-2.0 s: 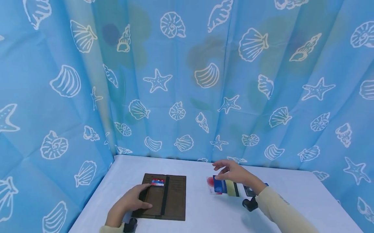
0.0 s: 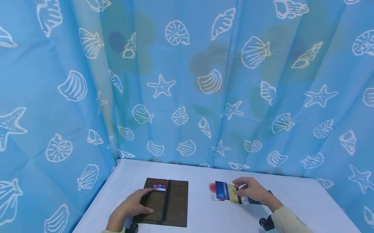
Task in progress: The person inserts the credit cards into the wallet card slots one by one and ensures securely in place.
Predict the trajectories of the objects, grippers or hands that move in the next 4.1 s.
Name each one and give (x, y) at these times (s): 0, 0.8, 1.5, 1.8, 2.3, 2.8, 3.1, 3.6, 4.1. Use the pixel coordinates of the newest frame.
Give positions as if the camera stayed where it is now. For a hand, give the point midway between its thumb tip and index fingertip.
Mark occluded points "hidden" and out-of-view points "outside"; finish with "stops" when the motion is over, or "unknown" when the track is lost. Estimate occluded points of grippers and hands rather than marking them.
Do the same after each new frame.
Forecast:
blue card with magnetic stripe: (222, 190) (222, 190) (221, 188) (221, 188) (220, 186) (220, 184) (218, 181) (217, 177) (216, 181)
right hand: (234, 185) (223, 181) (221, 182) (221, 182) (221, 181) (220, 176) (219, 172) (218, 172) (217, 174)

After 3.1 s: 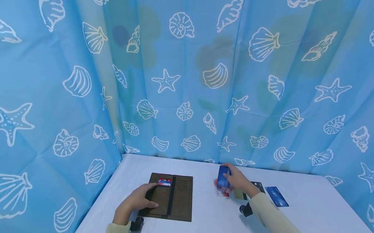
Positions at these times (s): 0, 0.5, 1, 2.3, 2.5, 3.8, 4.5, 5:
blue card with magnetic stripe: (223, 177) (222, 173) (221, 177) (217, 179) (214, 179) (187, 180) (183, 182) (183, 184)
right hand: (224, 168) (223, 168) (222, 170) (218, 172) (215, 171) (188, 173) (185, 176) (186, 178)

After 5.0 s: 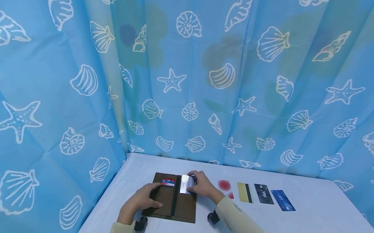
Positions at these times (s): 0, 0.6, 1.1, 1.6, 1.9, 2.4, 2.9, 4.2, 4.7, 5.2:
brown wallet: (174, 197) (173, 198) (174, 198) (174, 198) (174, 197) (174, 197) (174, 197) (173, 197) (178, 195) (181, 194)
left hand: (166, 192) (166, 191) (166, 191) (167, 191) (166, 192) (167, 192) (167, 191) (167, 192) (172, 190) (175, 189)
right hand: (190, 179) (190, 182) (191, 182) (192, 184) (192, 185) (192, 187) (191, 187) (192, 189) (219, 182) (247, 184)

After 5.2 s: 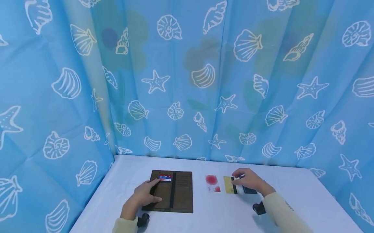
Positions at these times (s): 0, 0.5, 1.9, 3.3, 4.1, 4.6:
right hand: (232, 177) (253, 178) (262, 184) (264, 185) (267, 183) (269, 182)

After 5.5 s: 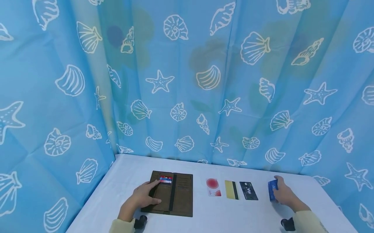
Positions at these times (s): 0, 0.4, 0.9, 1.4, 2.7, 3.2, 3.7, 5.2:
blue card with white lettering: (273, 190) (265, 182) (245, 171) (233, 171) (191, 172) (184, 177) (184, 178) (182, 185)
right hand: (275, 181) (268, 174) (248, 165) (238, 163) (197, 164) (188, 168) (189, 171) (187, 181)

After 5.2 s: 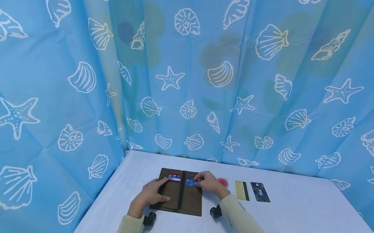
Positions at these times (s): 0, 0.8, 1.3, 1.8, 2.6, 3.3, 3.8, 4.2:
right hand: (196, 179) (195, 184) (195, 185) (194, 184) (212, 173) (223, 178) (221, 183) (222, 183)

